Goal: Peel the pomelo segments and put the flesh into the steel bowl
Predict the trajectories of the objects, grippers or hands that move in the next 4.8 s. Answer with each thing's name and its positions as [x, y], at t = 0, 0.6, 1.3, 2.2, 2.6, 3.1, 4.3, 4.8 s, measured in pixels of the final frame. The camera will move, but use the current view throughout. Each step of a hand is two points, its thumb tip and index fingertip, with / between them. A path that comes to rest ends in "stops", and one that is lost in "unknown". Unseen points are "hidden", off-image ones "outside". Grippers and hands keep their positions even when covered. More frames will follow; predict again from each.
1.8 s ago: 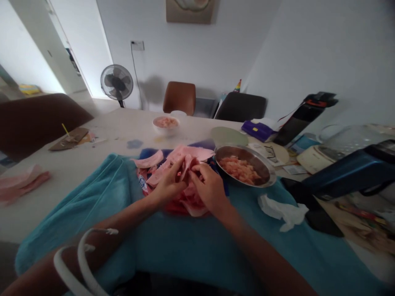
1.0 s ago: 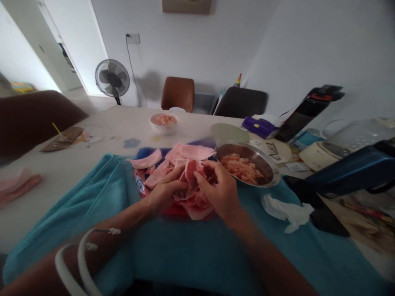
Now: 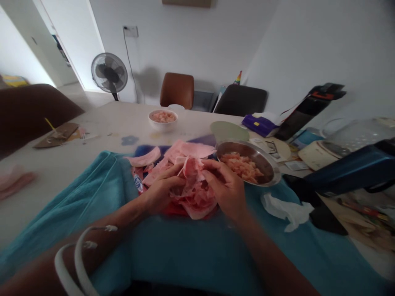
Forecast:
left hand: [188, 184]/[197, 167] [188, 184]/[196, 166] [189, 187]/[197, 164] [184, 178]/[187, 169] [185, 178]/[189, 161] [187, 185]/[192, 158] [184, 183]/[189, 170] [182, 179]/[188, 156]
right hand: [204, 170]/[198, 165] [202, 175]/[201, 179] [201, 173]/[201, 176] unknown

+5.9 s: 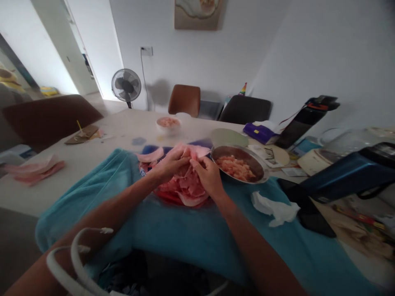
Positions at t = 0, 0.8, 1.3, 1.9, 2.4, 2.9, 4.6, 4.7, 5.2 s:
pink pomelo segment: [189, 156] [186, 157] [186, 161] [190, 166] [185, 169] [188, 163] [175, 154] [175, 152] [174, 156]
pale pink pomelo piece with membrane: hidden hidden hidden hidden hidden hidden [213, 163] [207, 163] [193, 168]
right hand: [191, 159]/[195, 168] [191, 166]/[195, 172] [199, 166]/[199, 171] [197, 156]/[199, 168] [198, 152]/[205, 170] [201, 153]/[205, 167] [222, 154]/[209, 162] [216, 155]/[205, 158] [202, 160]/[196, 163]

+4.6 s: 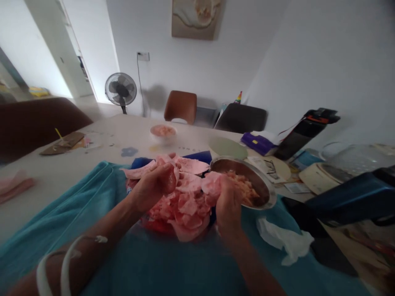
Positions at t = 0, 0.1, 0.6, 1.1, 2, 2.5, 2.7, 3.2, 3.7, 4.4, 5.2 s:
pink pomelo segment: [167, 173] [167, 172] [166, 177] [176, 183] [177, 189] [175, 189] [178, 189] [178, 191] [180, 189] [187, 191] [188, 180]
pale pink pomelo piece with membrane: [212, 184] [205, 184] [189, 189] hidden hidden hidden hidden hidden hidden hidden hidden
left hand: [174, 164]/[175, 154] [172, 162]/[173, 158] [172, 166]/[168, 176] [183, 185]/[182, 175] [182, 181]/[175, 184] [182, 179]/[173, 182] [184, 182]/[180, 183] [184, 181]/[179, 182] [182, 173]/[187, 182] [196, 202]/[189, 192] [177, 163]/[185, 176]
right hand: [223, 175]/[207, 183] [215, 176]/[203, 178] [199, 180]/[192, 182] [184, 188]/[185, 188] [188, 186]/[187, 189] [186, 190]/[188, 189] [190, 191]/[187, 189] [191, 191]/[189, 194] [190, 189]/[190, 194] [192, 186]/[190, 179] [205, 173]/[204, 179]

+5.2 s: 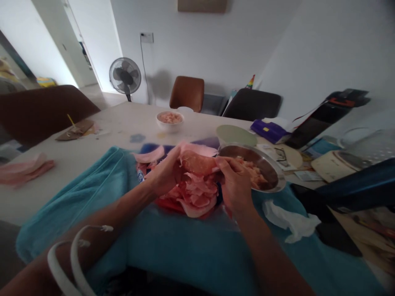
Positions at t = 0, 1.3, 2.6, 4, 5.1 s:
pink pomelo segment: [197, 163] [201, 171] [196, 176] [191, 174] [188, 165]
left hand: [187, 145]/[195, 159] [200, 174]/[200, 169] [190, 181]/[200, 176] [190, 183]/[195, 180] [194, 169]/[196, 161]
right hand: [215, 156]/[214, 163] [213, 164]/[207, 166] [210, 172]/[205, 180] [200, 177]/[196, 180] [208, 165]/[205, 165]

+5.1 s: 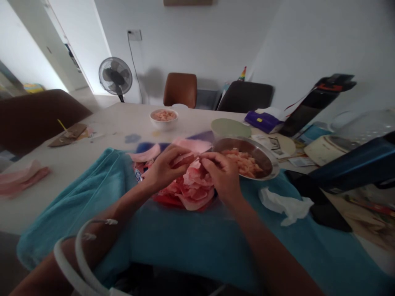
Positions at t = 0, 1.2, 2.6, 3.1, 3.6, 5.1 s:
pink pomelo segment: [183, 160] [185, 163] [190, 165] [191, 164] [191, 162] [193, 166]
left hand: [190, 163]/[191, 155] [189, 158]/[191, 153] [191, 167]/[196, 159] [196, 166]/[197, 159] [197, 164]/[199, 161] [195, 169]/[201, 163]

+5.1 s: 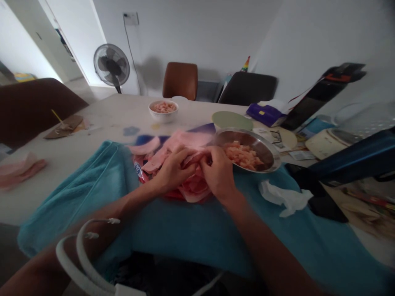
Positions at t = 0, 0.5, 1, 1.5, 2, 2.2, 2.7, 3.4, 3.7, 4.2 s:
pink pomelo segment: [194, 159] [194, 161] [185, 167] [182, 161] [186, 156] [187, 157] [186, 163] stops
left hand: [196, 162]/[203, 155] [197, 163]/[201, 159] [196, 162]/[193, 161] [192, 152]/[187, 148] [194, 157]/[192, 153] [194, 159]/[193, 154] [194, 151]/[192, 153] [190, 147]/[187, 149] [189, 146]/[190, 153] [189, 148]/[193, 152]
right hand: [204, 157]/[201, 157] [205, 159]/[205, 158] [200, 163]/[200, 161] [197, 151]/[200, 157] [195, 153]/[198, 156] [198, 154]/[198, 158] [199, 156]/[206, 161] [188, 155]/[196, 155] [189, 160]/[194, 157] [193, 157]/[192, 159]

